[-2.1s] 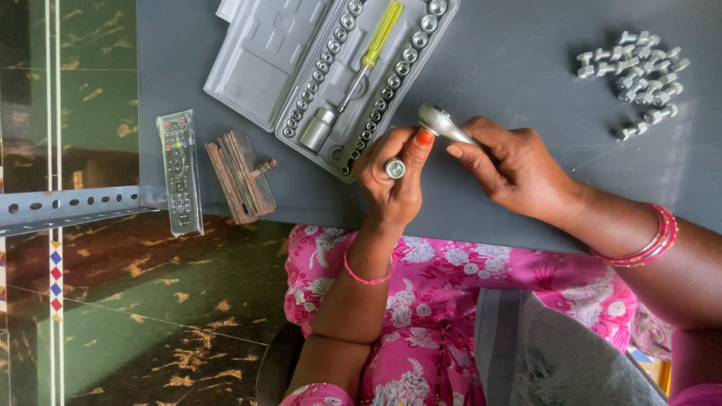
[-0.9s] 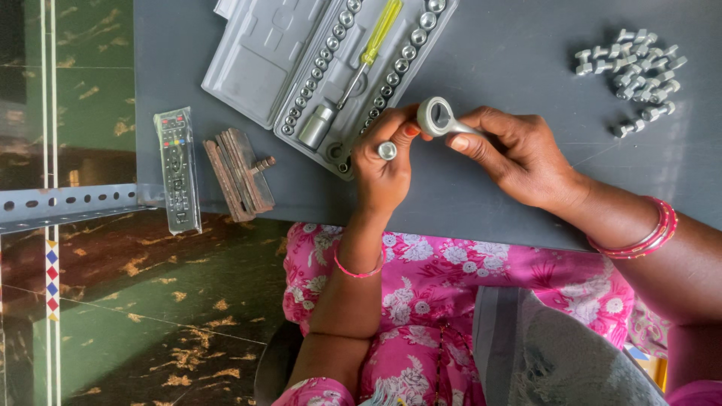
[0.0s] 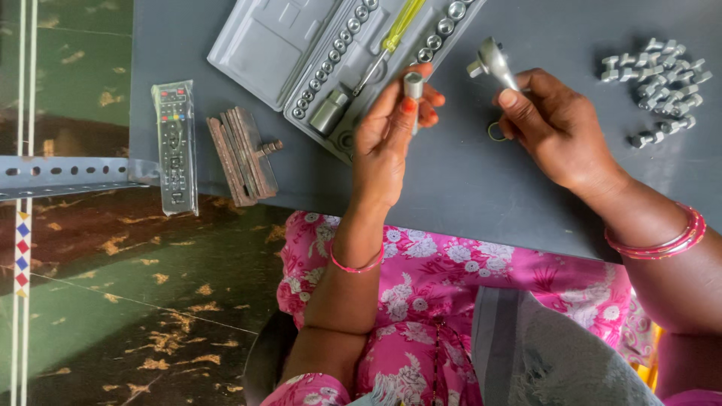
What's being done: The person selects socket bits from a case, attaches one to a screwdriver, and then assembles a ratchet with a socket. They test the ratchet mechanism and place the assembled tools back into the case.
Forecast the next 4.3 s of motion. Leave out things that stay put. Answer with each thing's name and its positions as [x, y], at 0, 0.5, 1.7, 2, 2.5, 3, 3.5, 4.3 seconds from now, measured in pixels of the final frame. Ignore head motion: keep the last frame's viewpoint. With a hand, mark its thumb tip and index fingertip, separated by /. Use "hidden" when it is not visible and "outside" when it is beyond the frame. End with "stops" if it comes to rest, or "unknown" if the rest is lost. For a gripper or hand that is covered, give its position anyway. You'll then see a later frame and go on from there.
silver ratchet wrench: [505, 77] [483, 76] [418, 105] [414, 122] [418, 120] [421, 102] [424, 103] [448, 104]
silver socket extension bar: [413, 101] [285, 101] [354, 116] [362, 131] [369, 135] [354, 126] [370, 138] [353, 154]
left hand: [409, 95]/[423, 67] [270, 107]/[272, 71] [388, 105]/[367, 72] [381, 111]/[380, 74] [382, 108]/[392, 85] [389, 100]/[391, 69] [394, 108]/[395, 72] [388, 122]/[383, 79]
right hand: [504, 95]/[500, 99] [483, 93]/[490, 81] [445, 98]/[429, 117] [435, 116]/[420, 136] [431, 119]/[419, 137] [430, 120]/[420, 109] [427, 119]/[421, 101] [454, 115]/[456, 91]

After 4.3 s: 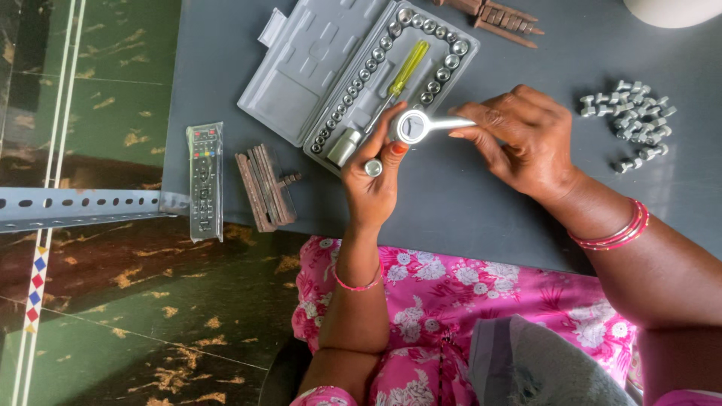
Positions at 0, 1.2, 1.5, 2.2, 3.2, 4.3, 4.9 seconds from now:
silver ratchet wrench: [453, 123] [448, 129] [453, 137] [447, 140] [431, 143] [351, 123] [358, 124]
silver socket extension bar: [373, 168] [387, 175] [382, 195] [389, 199] [370, 187] [243, 177] [241, 178]
left hand: [404, 140]/[398, 106] [409, 141]/[400, 110] [409, 146]/[407, 132] [393, 146]/[406, 133] [387, 137]/[405, 121] [218, 142]/[251, 124] [216, 143]/[253, 125]
right hand: [458, 133]/[459, 113] [468, 128]/[470, 116] [464, 127]/[469, 122] [465, 141]/[462, 128] [443, 155]/[445, 140] [405, 114]/[373, 111] [402, 118]/[376, 113]

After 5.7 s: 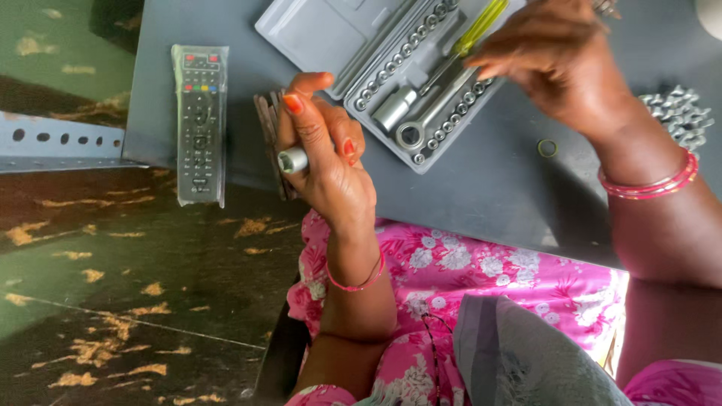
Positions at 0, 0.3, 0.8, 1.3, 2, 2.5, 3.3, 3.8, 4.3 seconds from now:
silver socket extension bar: [302, 157] [367, 133] [452, 110] [573, 24] [479, 21] [442, 56] [455, 49] stops
left hand: [292, 102]/[335, 88] [399, 88]/[399, 66] [461, 113]/[462, 91] [354, 95]/[352, 76] [358, 101]/[359, 76] [356, 98]/[358, 77] [387, 80]/[393, 66] [484, 95]/[493, 79] [411, 88]/[397, 55]
right hand: [487, 74]/[476, 60] [554, 61]/[559, 53] [480, 123]/[480, 76] [615, 14]/[603, 9] [480, 35]/[476, 11] [453, 59]/[447, 42] [658, 67]/[663, 60] [645, 98]/[647, 96] [665, 100]/[686, 81]

